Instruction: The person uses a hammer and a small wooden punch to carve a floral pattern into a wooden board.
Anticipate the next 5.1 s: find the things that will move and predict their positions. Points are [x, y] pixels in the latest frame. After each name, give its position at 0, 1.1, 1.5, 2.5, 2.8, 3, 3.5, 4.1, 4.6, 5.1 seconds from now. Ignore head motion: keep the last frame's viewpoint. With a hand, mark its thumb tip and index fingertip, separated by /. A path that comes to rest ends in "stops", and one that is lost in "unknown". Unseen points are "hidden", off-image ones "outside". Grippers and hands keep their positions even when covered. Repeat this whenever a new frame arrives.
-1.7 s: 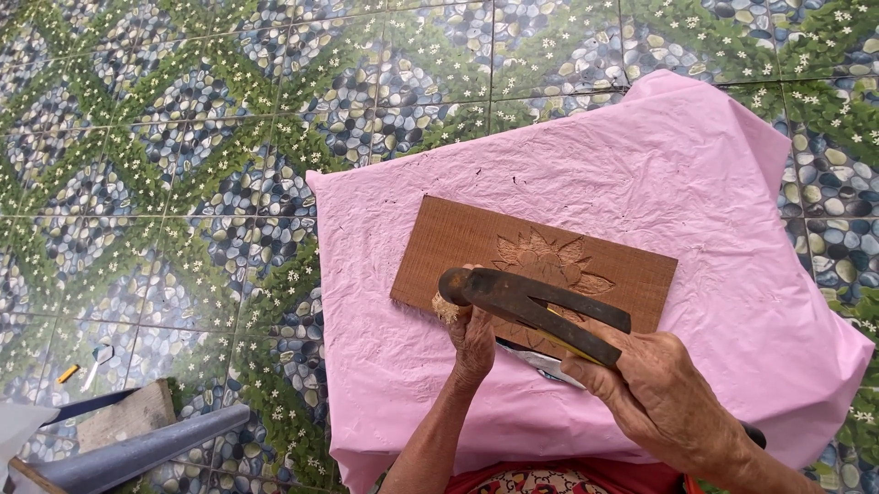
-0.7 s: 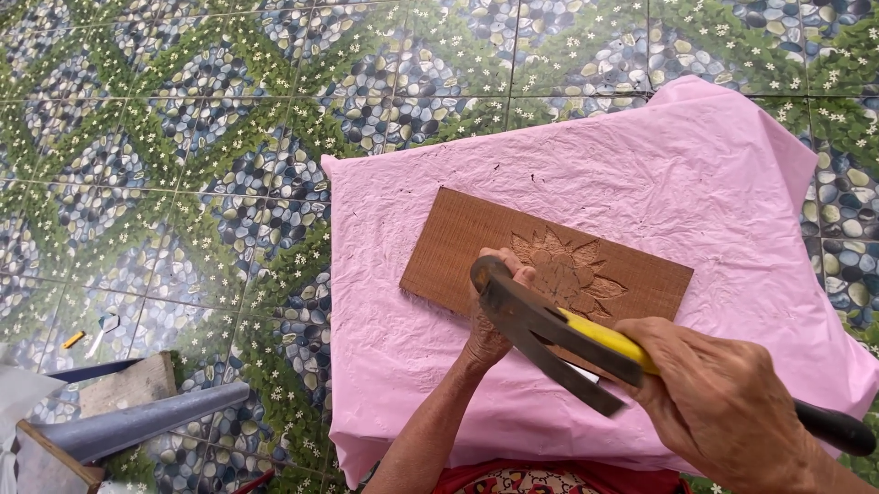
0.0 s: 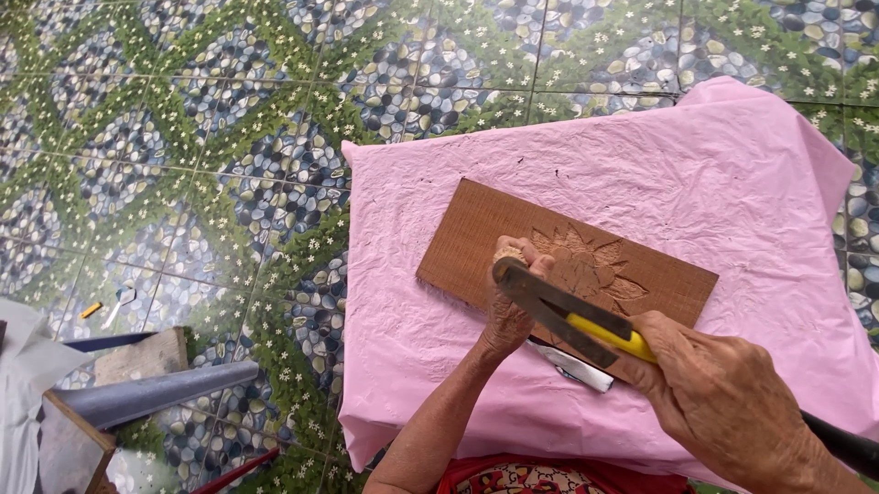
claw hammer with yellow and black handle: [611, 338] [640, 330] [661, 328] [668, 340] [679, 369] [672, 341] [681, 321] [669, 332] stops
wooden-handled carving punch: [510, 259] [527, 255] [507, 261] [541, 278] [539, 280] [532, 285] [469, 267] [470, 268] [477, 269] [506, 260]
left hand: [550, 263]/[533, 262] [566, 256]/[552, 270] [548, 258]/[541, 260] [581, 273]/[569, 262] [584, 275]/[567, 268] [573, 272]/[565, 273] [506, 250]/[497, 268] [509, 250]/[499, 269] [515, 251]/[507, 272] [546, 247]/[540, 261]
right hand: [622, 364]/[644, 355] [660, 356]/[670, 329] [666, 365]/[658, 314] [685, 368]/[680, 335] [701, 401]/[698, 358] [683, 384]/[680, 342] [677, 348]/[652, 351] [665, 356]/[645, 352] [664, 358]/[642, 354] [654, 358]/[640, 357]

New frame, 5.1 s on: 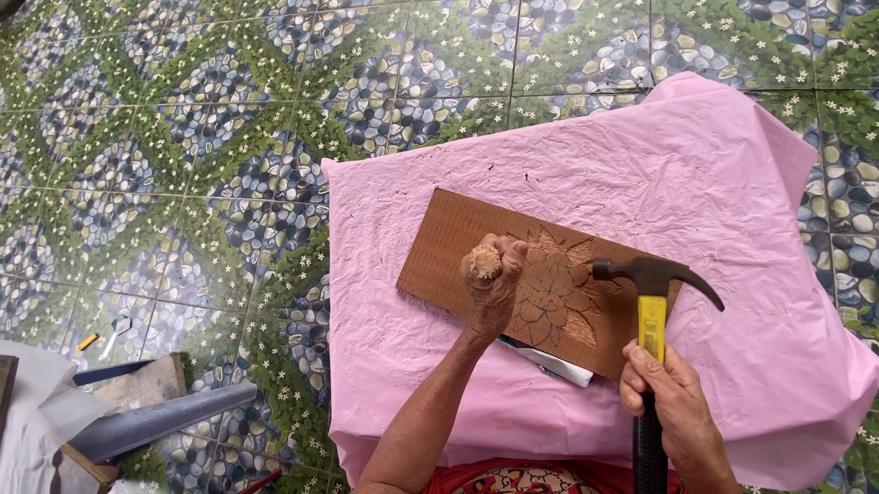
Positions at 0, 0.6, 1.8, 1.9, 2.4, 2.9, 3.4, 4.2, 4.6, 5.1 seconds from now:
claw hammer with yellow and black handle: [651, 324] [604, 329] [614, 287] [611, 291] [728, 307] [661, 298] [729, 333] [656, 309] [656, 326] [649, 331]
wooden-handled carving punch: [485, 263] [502, 265] [512, 259] [511, 262] [514, 263] [512, 262] [514, 260] [482, 250] stops
left hand: [522, 249]/[518, 262] [539, 261]/[531, 270] [550, 258]/[545, 256] [553, 269]/[548, 262] [551, 252]/[541, 261] [547, 259]/[538, 256] [549, 259]/[544, 243] [514, 233]/[506, 256] [522, 235]/[508, 259] [529, 240]/[510, 262]
right hand: [640, 352]/[626, 352] [603, 365]/[616, 323] [625, 318]/[657, 310] [615, 316]/[649, 315] [695, 341]/[677, 319] [658, 337]/[688, 350] [717, 349]/[693, 311] [652, 339]/[633, 350] [646, 353]/[633, 360] [641, 359]/[631, 364]

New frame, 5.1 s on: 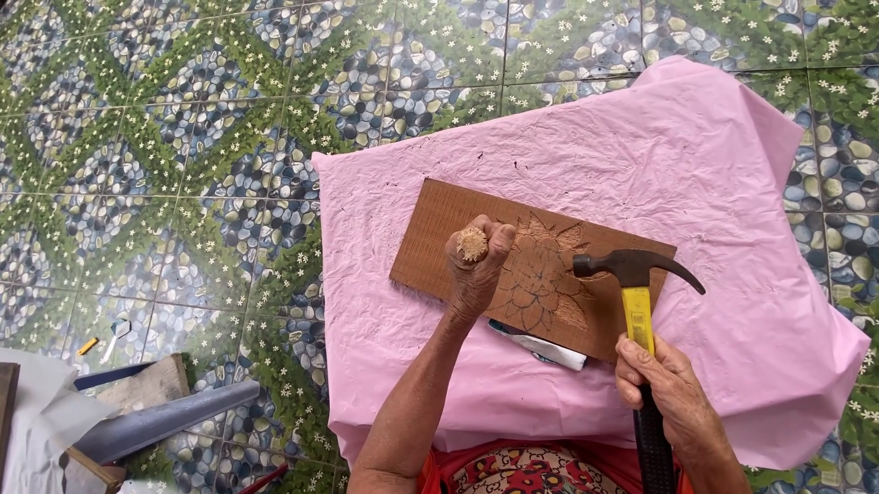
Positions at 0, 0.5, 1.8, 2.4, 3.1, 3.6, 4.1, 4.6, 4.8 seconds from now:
claw hammer with yellow and black handle: [637, 317] [652, 299] [615, 297] [653, 317] [659, 308] [640, 294] [625, 295] [651, 293] [709, 327]
wooden-handled carving punch: [472, 244] [498, 249] [500, 249] [487, 236] [508, 239] [505, 245] [501, 247] [509, 245] [518, 248]
left hand: [513, 230]/[494, 253] [536, 239]/[524, 255] [546, 253]/[535, 246] [532, 229]/[510, 244] [552, 238]/[541, 239] [545, 240]/[537, 239] [551, 240]/[534, 244] [550, 248]/[543, 231] [550, 242]/[534, 250]
right hand: [630, 345]/[620, 350] [638, 341]/[628, 333] [624, 326]/[623, 299] [649, 352]/[652, 367] [650, 344]/[642, 321] [636, 330]/[645, 333] [631, 330]/[645, 331] [641, 332]/[634, 317] [672, 349]/[671, 318]

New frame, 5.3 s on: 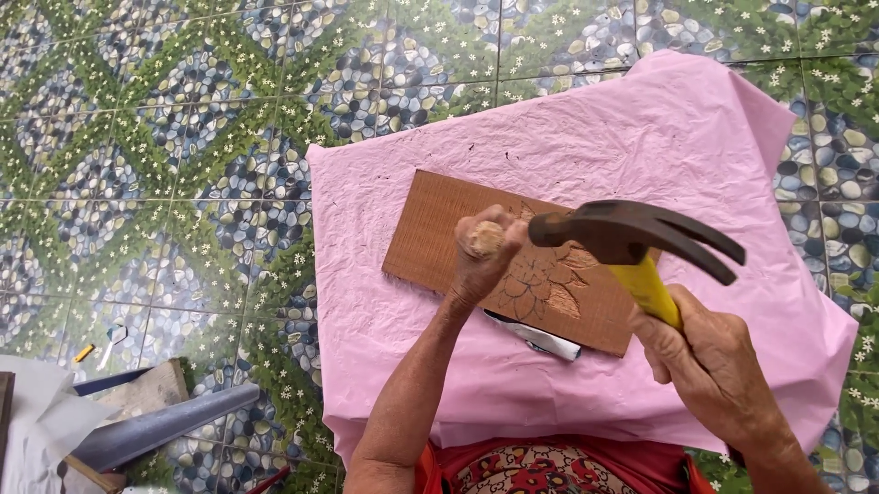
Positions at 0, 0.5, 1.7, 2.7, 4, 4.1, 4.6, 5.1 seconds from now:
claw hammer with yellow and black handle: [647, 291] [665, 296] [614, 294] [635, 307] [634, 315] [633, 317] [630, 319] [646, 307]
wooden-handled carving punch: [485, 239] [461, 232] [486, 243] [464, 227] [473, 228] [471, 226] [478, 229] [482, 225]
left hand: [522, 229]/[517, 240] [502, 217]/[478, 239] [532, 247]/[522, 242] [502, 210]/[493, 226] [511, 214]/[499, 224] [510, 213]/[498, 223] [514, 216]/[502, 227] [516, 208]/[505, 226]
right hand: [640, 327]/[628, 323] [657, 330]/[649, 335] [615, 330]/[606, 286] [629, 329]/[619, 334] [626, 341]/[608, 337] [625, 342]/[609, 339] [618, 348]/[605, 342] [627, 341]/[615, 333]

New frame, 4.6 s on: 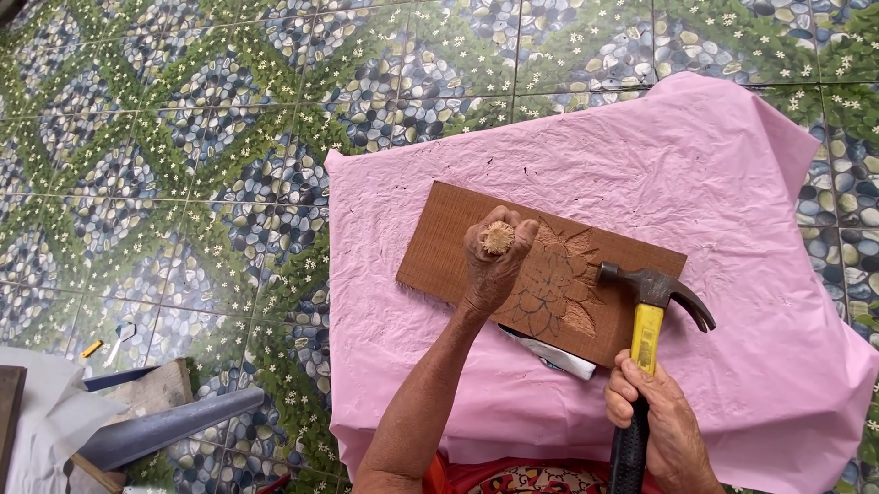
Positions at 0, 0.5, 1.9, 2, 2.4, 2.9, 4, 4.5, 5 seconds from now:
claw hammer with yellow and black handle: [646, 335] [664, 324] [679, 303] [688, 304] [700, 310] [689, 314] [653, 291] [630, 290] [673, 296]
wooden-handled carving punch: [497, 239] [501, 234] [491, 237] [487, 233] [487, 234] [490, 235] [510, 240] [506, 245] [519, 239]
left hand: [534, 227]/[522, 238] [536, 219]/[524, 236] [526, 221]/[516, 239] [523, 218]/[515, 234] [523, 217]/[514, 239] [525, 218]/[517, 239] [543, 239]/[528, 223] [555, 238]/[538, 243] [555, 240]/[548, 229]
right hand: [633, 364]/[619, 358] [644, 357]/[631, 348] [670, 349]/[659, 334] [674, 349]/[662, 339] [686, 350]/[673, 344] [674, 354]/[662, 346] [649, 326]/[644, 262] [640, 326]/[642, 300] [669, 344]/[664, 272]

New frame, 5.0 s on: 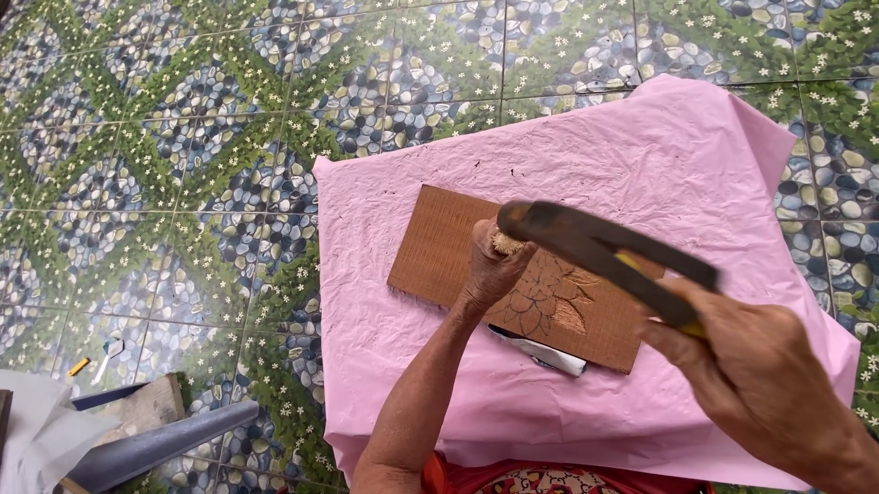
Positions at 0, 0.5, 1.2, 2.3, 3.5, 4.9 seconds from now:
claw hammer with yellow and black handle: [652, 291] [636, 297] [644, 323] [634, 336] [617, 279] [695, 282]
wooden-handled carving punch: [505, 242] [517, 250] [485, 214] [468, 222] [493, 230] [505, 230]
left hand: [540, 242]/[533, 231] [555, 261]/[556, 235] [528, 219]/[513, 226] [501, 208]/[494, 215] [534, 229]/[517, 209] [536, 217]/[520, 229]
right hand: [650, 337]/[643, 268] [636, 332]/[642, 298] [638, 356]/[625, 357] [626, 367]/[620, 372] [615, 311]/[618, 287] [672, 322]/[677, 277]

